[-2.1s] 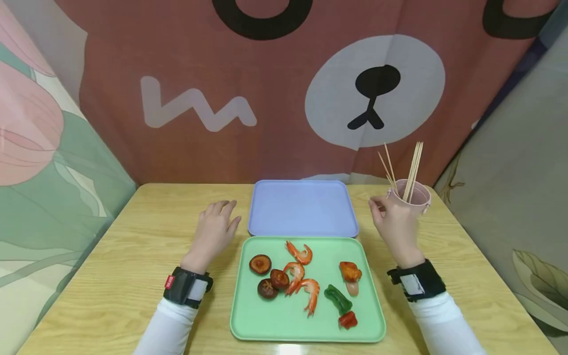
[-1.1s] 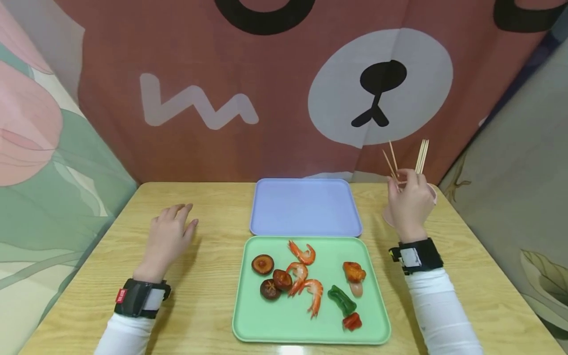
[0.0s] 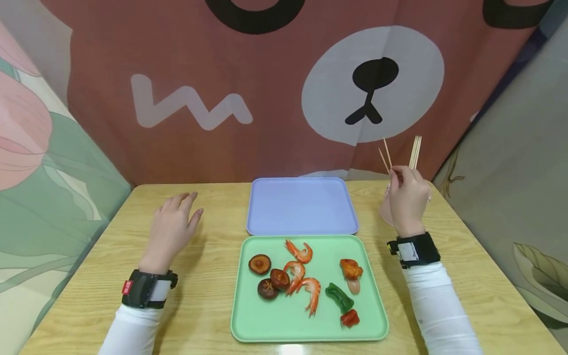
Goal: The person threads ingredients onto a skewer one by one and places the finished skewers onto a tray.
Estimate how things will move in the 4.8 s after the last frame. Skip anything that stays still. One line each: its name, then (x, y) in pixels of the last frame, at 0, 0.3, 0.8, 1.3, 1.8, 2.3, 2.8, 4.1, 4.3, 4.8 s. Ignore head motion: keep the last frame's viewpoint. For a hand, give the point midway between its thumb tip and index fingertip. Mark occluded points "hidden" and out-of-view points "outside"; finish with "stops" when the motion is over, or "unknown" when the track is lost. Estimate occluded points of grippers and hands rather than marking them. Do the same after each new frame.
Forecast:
wooden skewer: hidden hidden (392, 182) (399, 175) (387, 170) (348, 187) (345, 191) (322, 188) (319, 183) (314, 181)
left hand: (200, 203) (214, 193) (241, 178) (271, 158) (296, 159) (319, 169) (331, 193) (326, 195) (325, 189) (321, 186)
right hand: (397, 168) (400, 163) (406, 157) (416, 156) (404, 160) (384, 171) (369, 180) (356, 187) (356, 193) (346, 215)

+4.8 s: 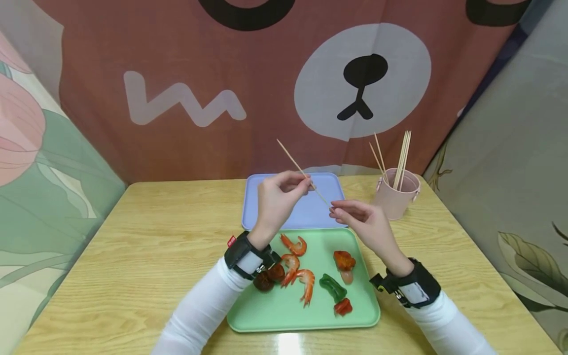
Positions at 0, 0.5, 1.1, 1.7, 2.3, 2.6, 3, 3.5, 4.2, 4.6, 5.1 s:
wooden skewer: (306, 176) (308, 180) (310, 181) (334, 181) (354, 181) (357, 182) (357, 182) (357, 181) (358, 179) (356, 175) (350, 174)
green pepper piece: (333, 288) (333, 288) (333, 288) (333, 288) (333, 288) (333, 288) (336, 289) (337, 290) (342, 280) (338, 256) (322, 231)
left hand: (313, 180) (317, 185) (319, 187) (331, 218) (340, 264) (337, 279) (333, 286) (335, 286) (333, 276) (332, 256) (317, 231)
right hand: (338, 208) (338, 215) (343, 212) (365, 213) (385, 211) (387, 212) (387, 211) (387, 211) (388, 209) (387, 206) (381, 204)

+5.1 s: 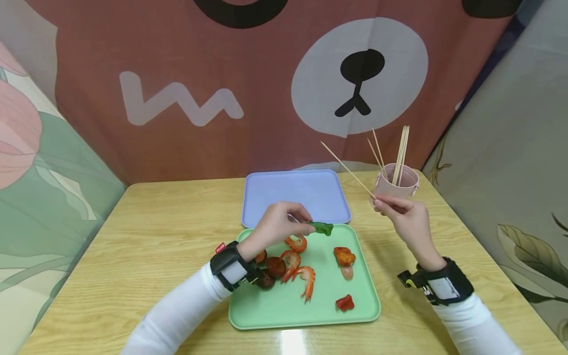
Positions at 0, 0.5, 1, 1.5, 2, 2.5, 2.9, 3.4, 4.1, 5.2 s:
wooden skewer: (349, 171) (343, 172) (337, 178) (332, 181) (311, 190) (297, 195) stops
green pepper piece: (321, 228) (300, 214) (293, 205) (276, 192) (259, 183) (250, 176) (253, 177) (251, 177) (251, 177) (255, 181)
left hand: (316, 228) (298, 208) (288, 200) (272, 191) (255, 183) (247, 181) (251, 182) stops
right hand: (380, 200) (376, 200) (372, 204) (368, 208) (351, 213) (340, 215) (338, 215) (339, 215) (337, 218) (335, 220)

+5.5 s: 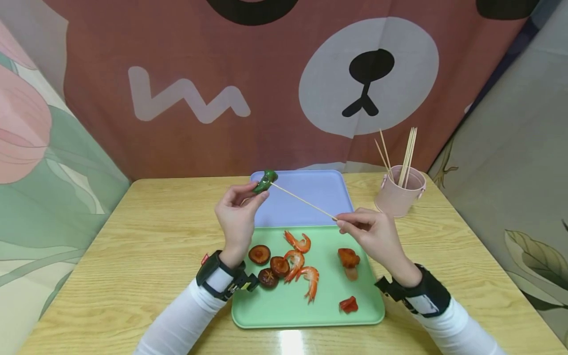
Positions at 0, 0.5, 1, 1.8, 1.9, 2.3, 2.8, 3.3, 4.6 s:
wooden skewer: (300, 199) (298, 199) (298, 201) (295, 202) (296, 203) (296, 205) (296, 206) (297, 207) (315, 194)
green pepper piece: (265, 181) (273, 186) (286, 196) (302, 209) (303, 210) (309, 217) (311, 218) (312, 219) (333, 204)
left hand: (264, 189) (272, 194) (286, 206) (302, 220) (303, 222) (308, 227) (311, 227) (312, 226) (329, 240)
right hand: (341, 223) (339, 225) (337, 225) (333, 229) (333, 230) (332, 231) (332, 231) (332, 231) (351, 219)

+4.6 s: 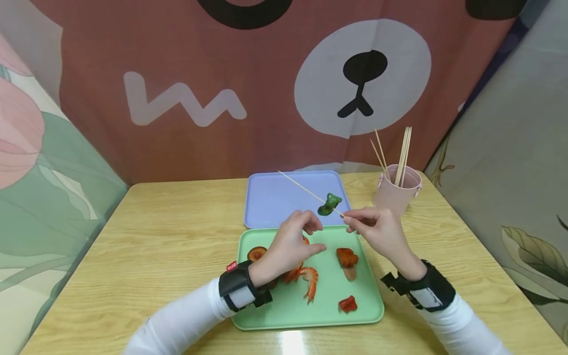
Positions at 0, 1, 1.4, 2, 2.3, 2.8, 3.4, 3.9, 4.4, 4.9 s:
wooden skewer: (311, 194) (339, 187) (337, 187) (338, 185) (337, 180) (335, 176) (326, 172) (322, 171) (316, 176) (307, 184)
green pepper piece: (330, 204) (356, 198) (354, 198) (355, 196) (354, 191) (351, 187) (344, 184) (339, 183) (335, 188) (330, 196)
red pepper piece: (348, 304) (348, 304) (353, 306) (351, 303) (341, 271) (323, 235) (304, 212) (278, 183) (265, 165) (258, 160)
left hand: (326, 240) (355, 302) (349, 310) (349, 311) (347, 283) (331, 242) (309, 212) (282, 185) (267, 168) (261, 161)
right hand: (348, 219) (373, 212) (372, 213) (372, 210) (371, 205) (369, 201) (362, 199) (357, 197) (355, 203) (351, 210)

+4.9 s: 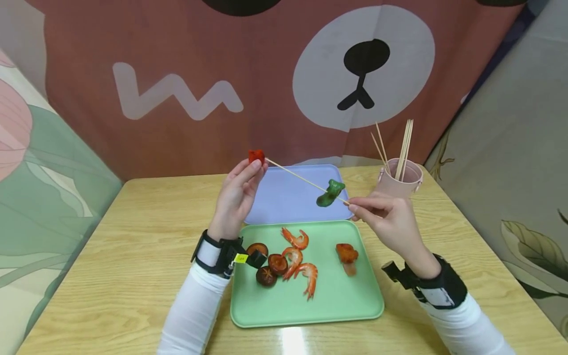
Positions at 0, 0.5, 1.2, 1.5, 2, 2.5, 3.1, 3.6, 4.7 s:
red pepper piece: (257, 157) (258, 157) (256, 157) (257, 157) (265, 164) (291, 178) (303, 186) (307, 188) (313, 187)
left hand: (259, 158) (261, 159) (258, 157) (261, 158) (266, 166) (292, 181) (305, 190) (309, 193) (311, 192)

